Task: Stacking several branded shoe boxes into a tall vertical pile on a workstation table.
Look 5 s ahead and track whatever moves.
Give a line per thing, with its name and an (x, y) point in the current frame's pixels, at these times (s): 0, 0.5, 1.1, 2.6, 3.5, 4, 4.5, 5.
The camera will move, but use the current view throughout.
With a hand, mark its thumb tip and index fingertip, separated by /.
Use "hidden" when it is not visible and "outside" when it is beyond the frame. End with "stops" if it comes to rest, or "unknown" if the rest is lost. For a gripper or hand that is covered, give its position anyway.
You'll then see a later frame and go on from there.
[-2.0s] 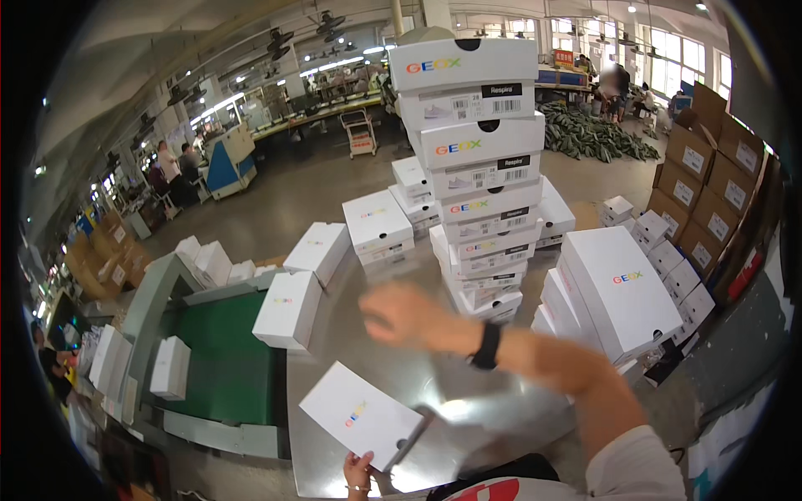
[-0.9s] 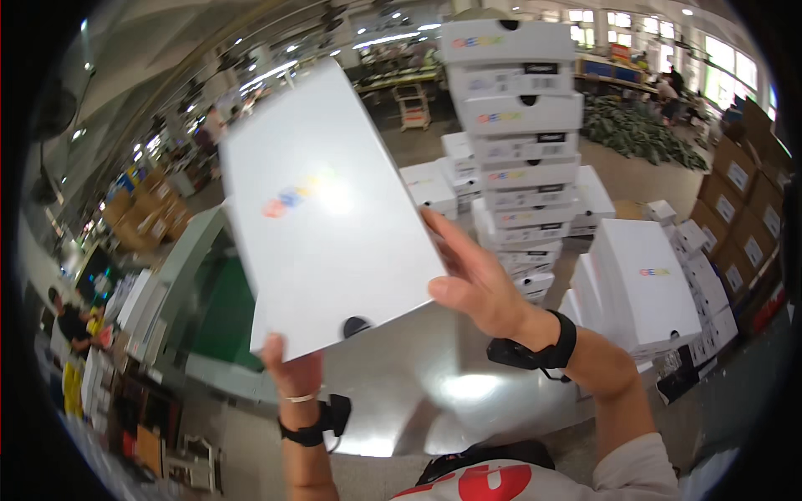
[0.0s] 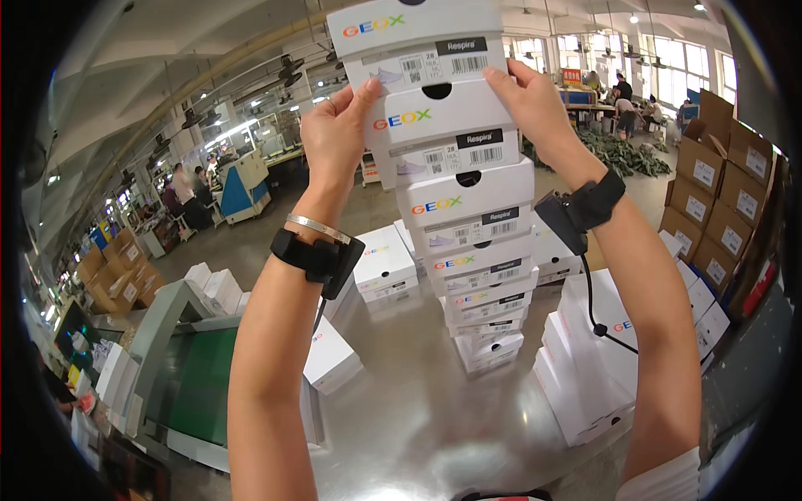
tall stack of white shoe boxes: (466, 225) (467, 224) (456, 218) (443, 227) (440, 234) (448, 237) (445, 242) (447, 249)
left hand: (378, 87)/(370, 93) (415, 186)/(400, 156) (435, 251)/(423, 225) (456, 324)/(450, 302) (458, 334)/(451, 326) (460, 337)/(447, 330) (458, 341)/(443, 337) (461, 365)/(452, 354)
right hand: (488, 72)/(485, 75) (499, 156)/(504, 147) (505, 220)/(518, 197) (500, 304)/(515, 278) (500, 327)/(516, 299) (502, 325)/(509, 307) (502, 328)/(506, 300) (499, 338)/(506, 324)

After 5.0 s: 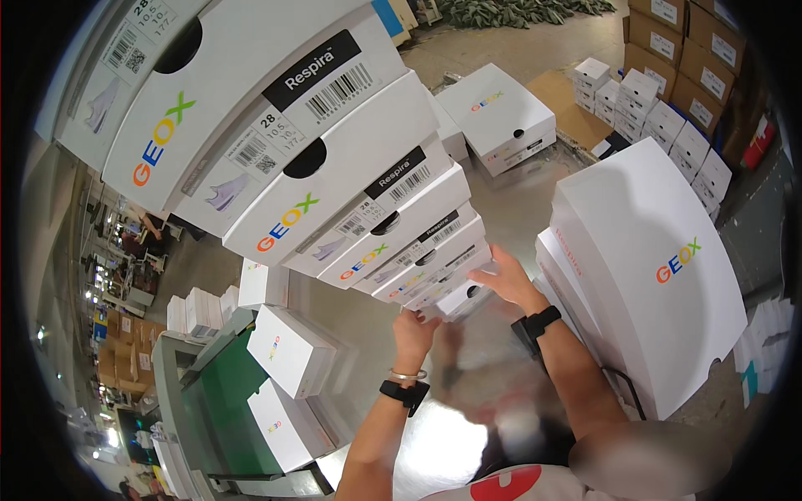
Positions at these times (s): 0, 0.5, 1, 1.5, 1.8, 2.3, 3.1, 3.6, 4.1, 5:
tall stack of white shoe boxes: (338, 194) (407, 179) (386, 147) stops
white GEOX shoe box: (287, 425) (287, 425) (287, 425) (279, 427) (303, 440) (307, 452) (309, 445) (353, 420) (342, 415) (360, 385)
white GEOX shoe box: (289, 351) (289, 351) (289, 351) (289, 351) (289, 343) (359, 330) (329, 353) hidden hidden (397, 447)
left hand: (438, 319)/(422, 307) (451, 316)/(442, 316) (407, 339)/(385, 328) (316, 426)/(281, 411) (346, 451)/(329, 433) (332, 473)/(338, 460) (347, 456)/(350, 453) (351, 446)/(362, 433) (353, 439)/(366, 428) (372, 431)/(372, 414)
right hand: (473, 275)/(477, 248) (501, 281)/(509, 259) (513, 300)/(519, 283) (387, 384)/(393, 376) (318, 351)/(331, 353) (390, 294)/(397, 275) (374, 340)/(375, 346) (393, 439)/(400, 432) (389, 423)/(384, 413) (425, 381)/(409, 382)

